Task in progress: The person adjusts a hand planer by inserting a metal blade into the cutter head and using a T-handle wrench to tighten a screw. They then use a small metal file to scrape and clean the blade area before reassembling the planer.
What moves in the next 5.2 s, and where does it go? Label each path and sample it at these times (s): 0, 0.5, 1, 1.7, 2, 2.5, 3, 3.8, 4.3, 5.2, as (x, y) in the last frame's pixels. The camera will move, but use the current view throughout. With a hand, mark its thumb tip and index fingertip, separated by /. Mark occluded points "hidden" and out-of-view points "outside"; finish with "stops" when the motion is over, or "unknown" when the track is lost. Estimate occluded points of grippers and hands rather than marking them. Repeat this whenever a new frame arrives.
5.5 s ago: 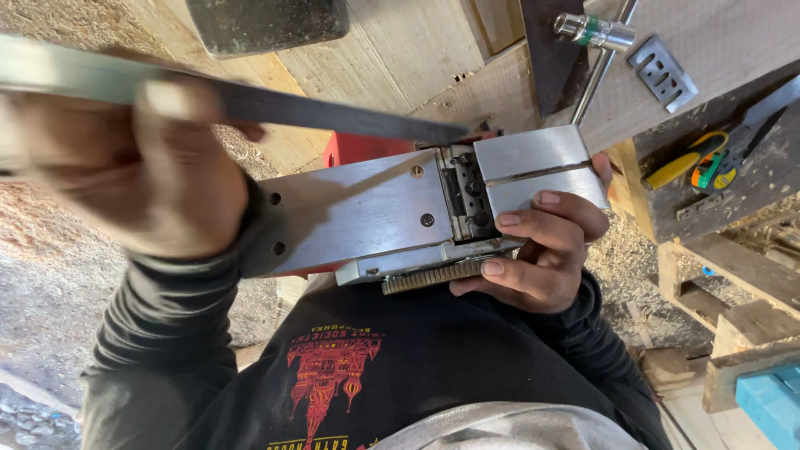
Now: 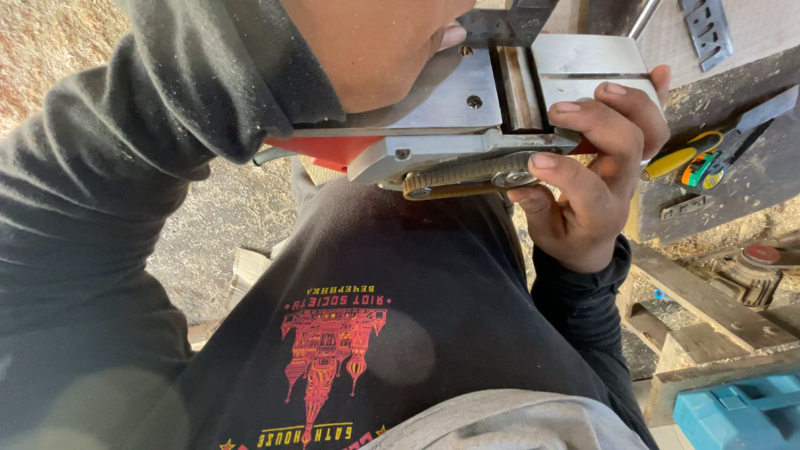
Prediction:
red and silver electric hand planer: (450, 106) (449, 105) (451, 102) (464, 122) (464, 124) (464, 123) (440, 97) (435, 125) stops
steel try square: hidden hidden (485, 26) (502, 82) (502, 84) (502, 82) (67, 22) (279, 122) (283, 106) (285, 101)
right hand: (495, 197)/(534, 164) (494, 187)/(549, 161) (492, 190)/(559, 157) (491, 191)/(552, 157) (489, 190)/(544, 158) (497, 185)/(544, 158) (474, 201)/(549, 168) (459, 232)/(525, 200) (459, 229)/(520, 191) (456, 228)/(516, 194)

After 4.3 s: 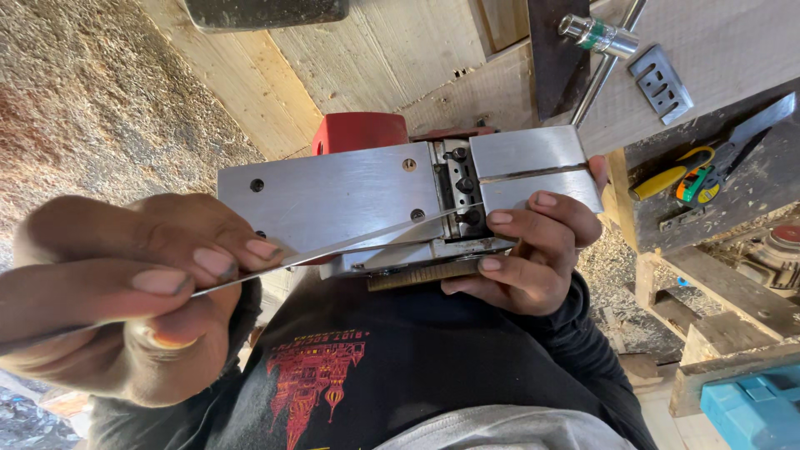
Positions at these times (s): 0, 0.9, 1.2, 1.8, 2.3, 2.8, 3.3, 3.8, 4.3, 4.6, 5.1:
red and silver electric hand planer: (408, 196) (407, 198) (408, 198) (409, 193) (416, 208) (432, 205) (449, 205) (448, 202) (448, 202) (446, 206) (414, 184)
steel try square: (250, 276) (247, 285) (248, 282) (121, 169) (408, 206) (437, 207) (450, 201) (450, 199) (450, 196) (447, 200) (228, 365)
left hand: (178, 309)/(175, 283) (160, 307)/(175, 286) (154, 310)/(166, 297) (13, 270)/(33, 266) (361, 220)/(381, 185) (396, 223)/(410, 190) (392, 223)/(398, 198) (390, 221)/(395, 187) (387, 217)/(393, 190) (389, 220)/(395, 192) (162, 323)/(139, 289)
right hand: (439, 293)/(490, 261) (438, 289)/(486, 265) (440, 292)/(489, 266) (447, 284)/(474, 264) (454, 265)/(497, 236) (466, 264)/(503, 243) (468, 268)/(520, 239) (467, 265)/(506, 244) (462, 265)/(518, 239) (464, 269)/(523, 243) (464, 272)/(511, 244)

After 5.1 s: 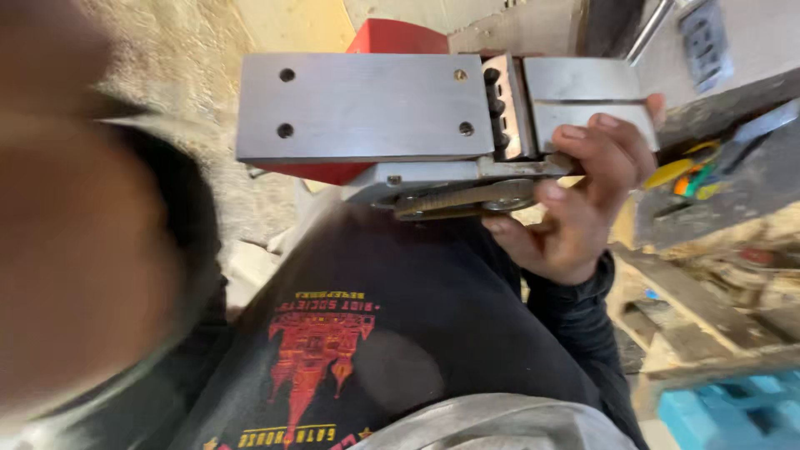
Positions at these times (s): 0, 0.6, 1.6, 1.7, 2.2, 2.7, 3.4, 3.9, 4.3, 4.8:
red and silver electric hand planer: (444, 115) (438, 129) (434, 126) (436, 127) (436, 124) (433, 116) (440, 139) (451, 136) stops
steel try square: (238, 246) (248, 150) (257, 123) (261, 126) (256, 121) outside (466, 110) (491, 100) stops
left hand: (167, 176)/(144, 126) (50, 148)/(36, 84) (160, 109)/(129, 67) (163, 103)/(141, 65) (177, 105)/(136, 62) (180, 38)/outside (411, 127)/(438, 96) (421, 123)/(450, 84) (424, 123)/(454, 83) (432, 123)/(459, 82)
right hand: (483, 218)/(541, 186) (457, 231)/(512, 198) (453, 234)/(507, 203) (451, 236)/(507, 202) (454, 232)/(512, 202) (460, 218)/(511, 190) (460, 215)/(528, 182) (472, 211)/(536, 182) (476, 211)/(529, 183) (482, 213)/(525, 185)

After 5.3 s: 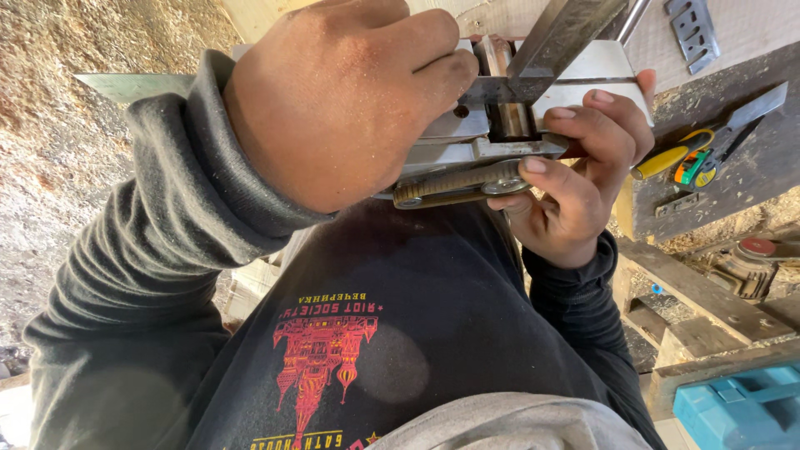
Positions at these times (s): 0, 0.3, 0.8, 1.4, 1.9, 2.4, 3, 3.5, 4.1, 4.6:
steel try square: (484, 90) (488, 92) (486, 95) (489, 95) (489, 96) (485, 97) (470, 40) stops
left hand: (420, 120)/(459, 70) (424, 120)/(456, 77) (418, 123)/(458, 77) (421, 126)/(457, 82) (423, 126)/(454, 80) (426, 126)/(456, 81) (434, 68)/(412, 49) (437, 69)/(417, 54) (428, 60)/(411, 52) (439, 64)/(413, 51)
right hand: (479, 198)/(530, 167) (470, 202)/(532, 168) (470, 202)/(525, 166) (469, 199)/(529, 163) (477, 202)/(519, 164) (464, 203)/(538, 168) (461, 206)/(533, 171) (467, 207)/(528, 176) (475, 206)/(522, 171) (474, 201)/(531, 170)

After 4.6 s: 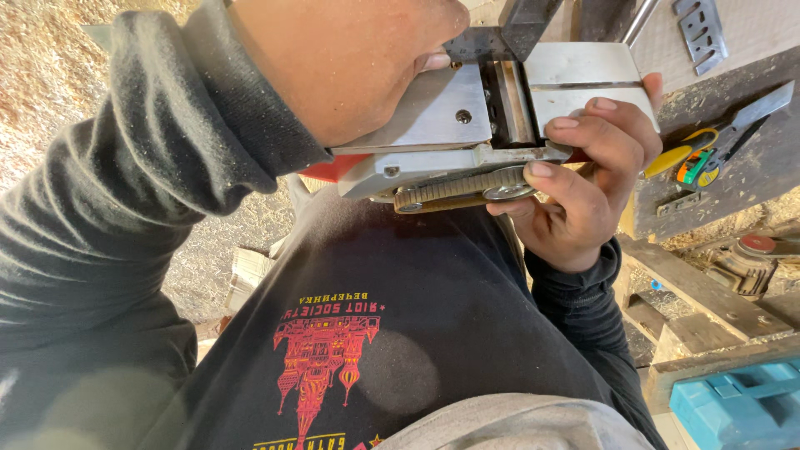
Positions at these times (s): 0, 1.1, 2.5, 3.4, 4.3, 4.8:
red and silver electric hand planer: (445, 120) (445, 117) (425, 82) (395, 110) (414, 104) (403, 120)
steel try square: (475, 44) (482, 39) outside stops
left hand: (445, 62)/(418, 49) (437, 74)/(432, 50) outside/(390, 1) (339, 105)/(299, 37) (369, 93)/(331, 26) (353, 119)/(311, 62)
right hand: (479, 203)/(538, 172) (477, 202)/(536, 174) (463, 168)/(532, 141) (463, 136)/(497, 94) (474, 109)/(472, 67) outside

